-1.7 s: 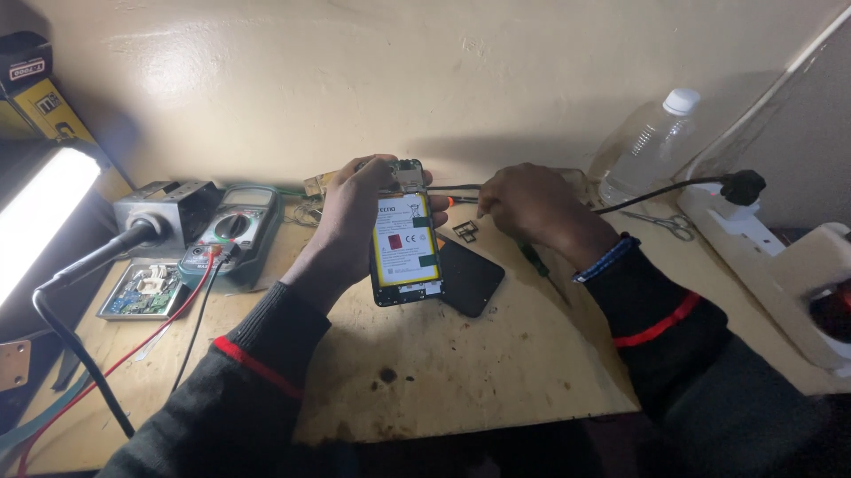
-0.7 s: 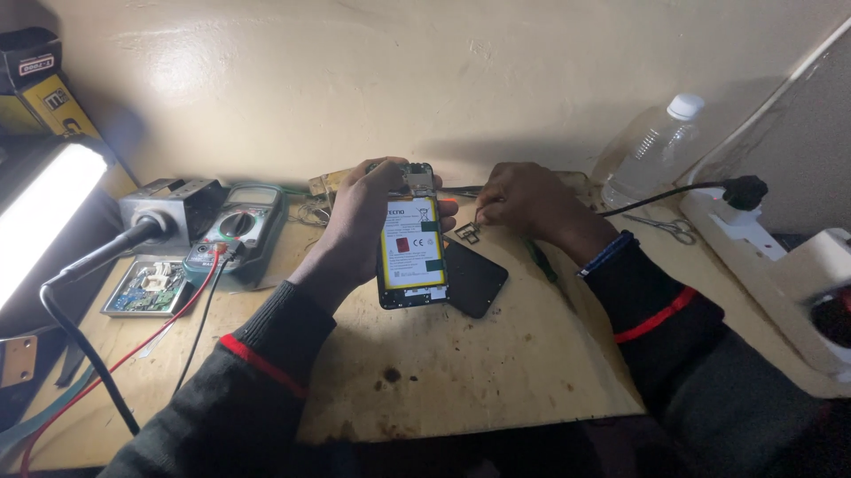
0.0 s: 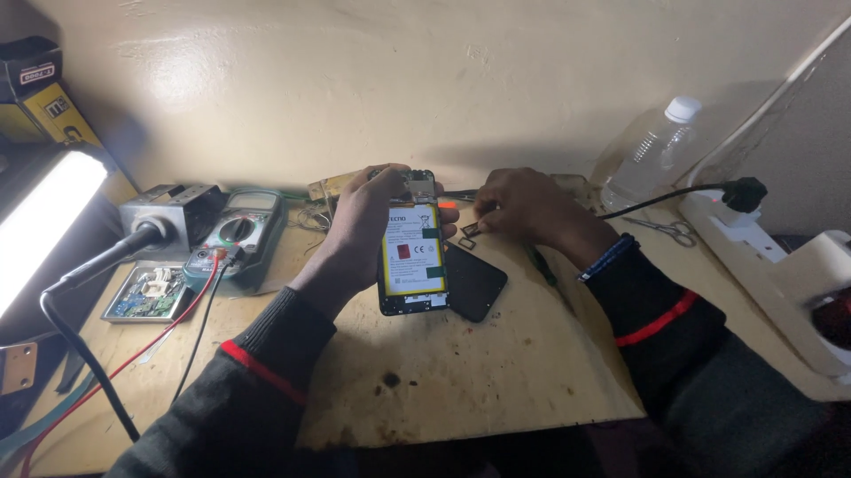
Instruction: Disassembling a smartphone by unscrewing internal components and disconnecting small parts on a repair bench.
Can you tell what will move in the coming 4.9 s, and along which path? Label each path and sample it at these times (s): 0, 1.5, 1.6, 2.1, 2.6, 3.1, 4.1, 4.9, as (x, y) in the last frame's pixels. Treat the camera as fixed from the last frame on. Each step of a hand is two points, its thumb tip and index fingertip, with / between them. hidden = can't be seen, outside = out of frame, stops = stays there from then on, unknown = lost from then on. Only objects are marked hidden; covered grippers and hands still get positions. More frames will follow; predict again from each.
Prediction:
opened smartphone with exposed battery: (412, 244) (417, 244) (418, 245) (430, 243) stops
small flat metal pry blade: (475, 227) (463, 180) (445, 198) (449, 199) (451, 197) (450, 200) (449, 199) (445, 195)
left hand: (417, 186)/(424, 176) (424, 186)/(434, 174) (422, 183)/(430, 168) (421, 199)/(421, 170) (423, 201)/(424, 165) (423, 202)/(424, 164) (424, 200)/(425, 163) (420, 193)/(421, 156)
right hand: (478, 223)/(479, 220) (476, 180)/(464, 173) (459, 191)/(446, 185) (454, 194)/(451, 187) (458, 190)/(456, 183) (457, 194)/(455, 187) (454, 190)/(462, 190) (453, 188)/(456, 201)

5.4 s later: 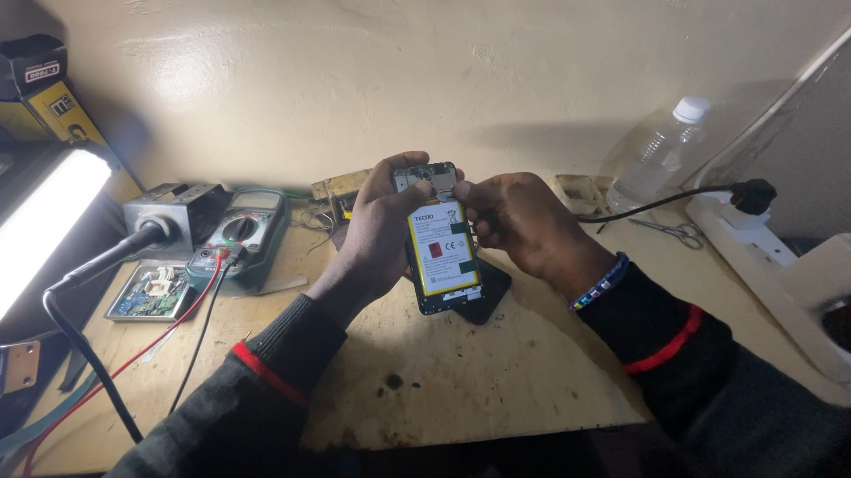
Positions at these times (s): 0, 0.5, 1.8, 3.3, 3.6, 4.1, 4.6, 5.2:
opened smartphone with exposed battery: (437, 239) (435, 238) (427, 245) (426, 265) (425, 263) (422, 253) (430, 247) (430, 250)
small flat metal pry blade: (451, 195) (459, 189) (450, 185) hidden hidden (472, 159) (483, 230) (483, 230)
left hand: (433, 191)/(431, 154) (424, 190)/(427, 153) (427, 194)/(429, 164) (387, 152)/(449, 184) (389, 147)/(450, 181) (418, 161)/(451, 175) (402, 165)/(421, 175) (400, 165)/(421, 179)
right hand: (455, 187)/(458, 202) (463, 174)/(471, 184) (461, 181)/(457, 182) (434, 222)/(454, 227) (432, 218)/(456, 228) (480, 174)/(477, 165) (589, 104)/(575, 108) (642, 142)/(738, 88)

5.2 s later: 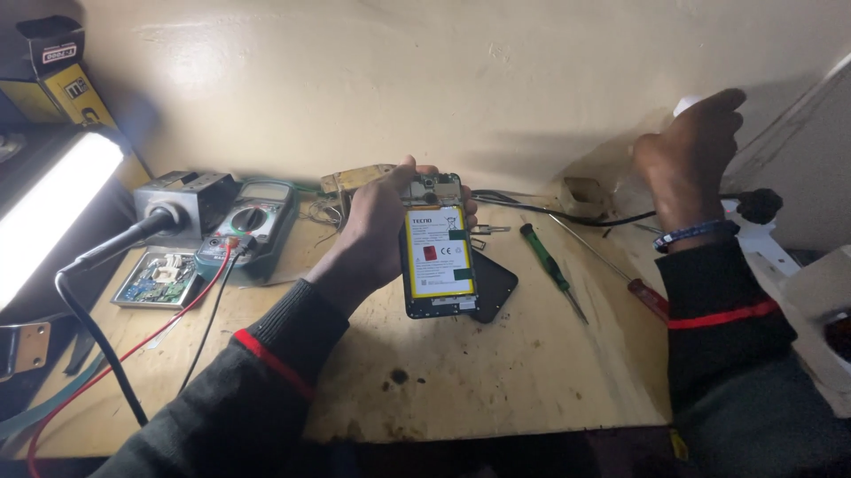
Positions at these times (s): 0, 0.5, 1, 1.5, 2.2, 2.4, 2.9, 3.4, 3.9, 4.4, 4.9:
opened smartphone with exposed battery: (437, 246) (441, 247) (447, 259) (448, 262) (449, 263) (450, 264) (450, 265) (449, 265) (448, 264) (440, 257) (438, 249)
clear plastic bottle with white cap: (672, 149) (546, 139) (508, 156) (509, 155) (503, 158) (504, 159) (505, 158) (504, 157) (507, 154) (618, 110) (668, 162)
left hand: (411, 160)/(431, 175) (409, 162)/(435, 176) (435, 172)/(461, 186) (446, 171)/(467, 194) (441, 170)/(461, 198) (441, 166)/(462, 196) (447, 172)/(470, 203) (452, 171)/(471, 199) (450, 173)/(467, 197) (418, 166)/(447, 185) (409, 160)/(444, 179)
right hand: (650, 147)/(747, 97) (501, 171)/(493, 109) (480, 206)/(458, 163) (470, 227)/(451, 165) (467, 210)/(444, 158) (469, 205)/(446, 158) (468, 224)/(445, 158) (468, 229)/(448, 157) (471, 222)/(450, 157) (579, 120)/(643, 57) (676, 132)/(736, 105)

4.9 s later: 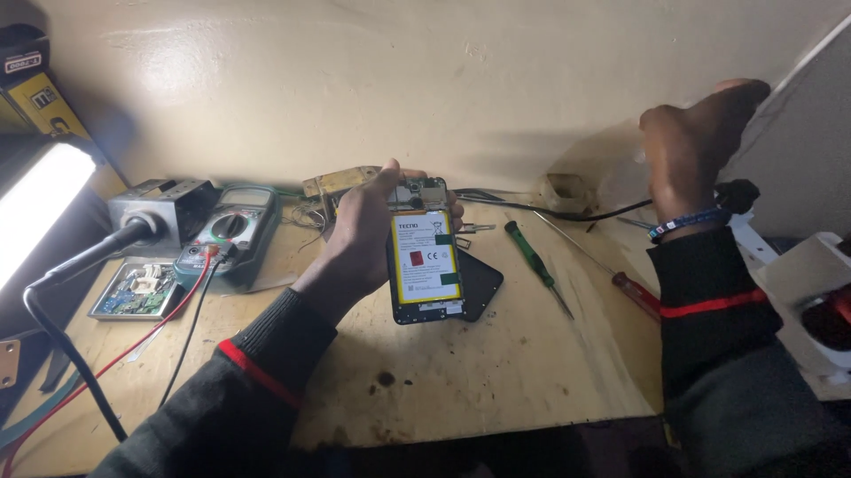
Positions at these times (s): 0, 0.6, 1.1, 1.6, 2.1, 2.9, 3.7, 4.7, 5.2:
small flat metal pry blade: (476, 228) (476, 228) (469, 228) (466, 227) (468, 174) (443, 199) hidden hidden hidden
left hand: (393, 162)/(428, 180) (392, 151)/(426, 164) (396, 148)/(429, 163) (395, 149)/(430, 161) (404, 154)/(438, 167) (399, 162)/(432, 173) (393, 164)/(428, 173) (392, 164)/(427, 174) (422, 171)/(442, 175)
right hand: (656, 126)/(713, 98) (485, 183)/(477, 178) (475, 232)/(464, 225) (481, 228)/(483, 233) (464, 180)/(474, 183) (444, 198)/(445, 191) stops

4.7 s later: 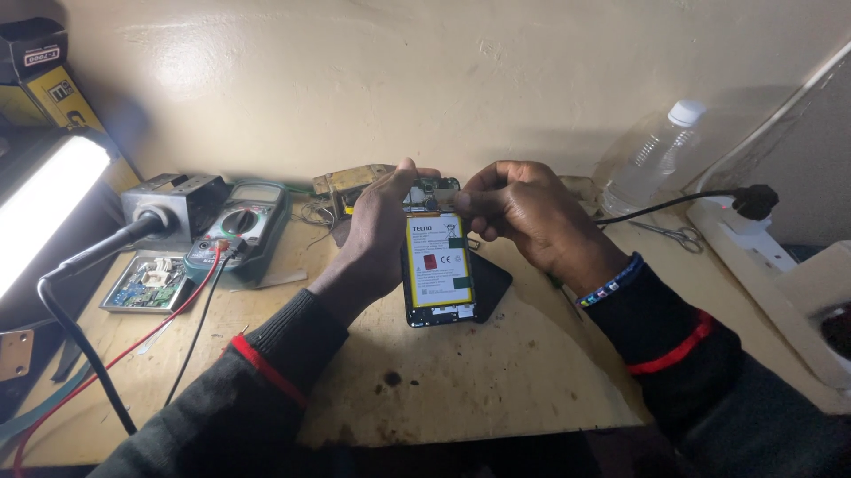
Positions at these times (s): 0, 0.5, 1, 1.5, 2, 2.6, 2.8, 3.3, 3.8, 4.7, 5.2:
opened smartphone with exposed battery: (436, 252) (436, 254) (434, 252) (404, 253) (413, 282) (413, 281) (416, 272) (435, 243) stops
small flat metal pry blade: hidden hidden (452, 207) (474, 219) (467, 243) (478, 221) (478, 209) (463, 211) (459, 198) (473, 189) (473, 186)
left hand: (405, 164)/(440, 175) (436, 172)/(455, 176) (438, 190)/(450, 173) (429, 202)/(440, 192) (451, 220)/(457, 221) (454, 217)/(457, 217) (454, 208)/(467, 206) (423, 178)/(438, 160) (426, 176)/(444, 156) stops
right hand: (455, 200)/(461, 196) (457, 200)/(462, 197) (460, 196)/(467, 191) (488, 219)/(483, 205) (478, 244)/(470, 238) (487, 217)/(486, 208) (482, 204)/(485, 195) (465, 197)/(462, 188) (465, 180)/(467, 174) (486, 174)/(476, 173) (485, 172)/(474, 170)

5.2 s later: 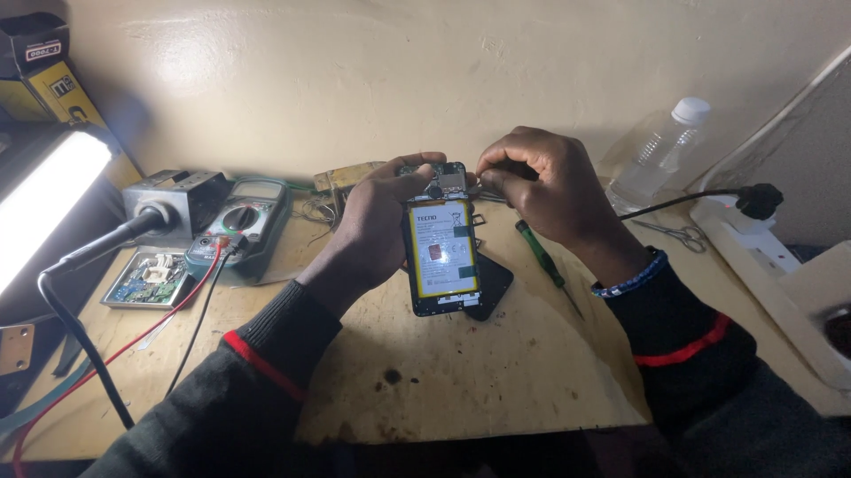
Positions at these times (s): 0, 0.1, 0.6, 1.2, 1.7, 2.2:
left hand: (434, 171)/(449, 158) (433, 173)/(450, 160) (438, 172)/(455, 157) (431, 174)/(449, 154) (433, 208)/(451, 159) (427, 189)/(439, 155)
right hand: (488, 170)/(477, 168) (485, 173)/(475, 171) (483, 176)/(474, 173) (483, 189)/(473, 182) (489, 192)/(477, 183) (491, 189)/(477, 179)

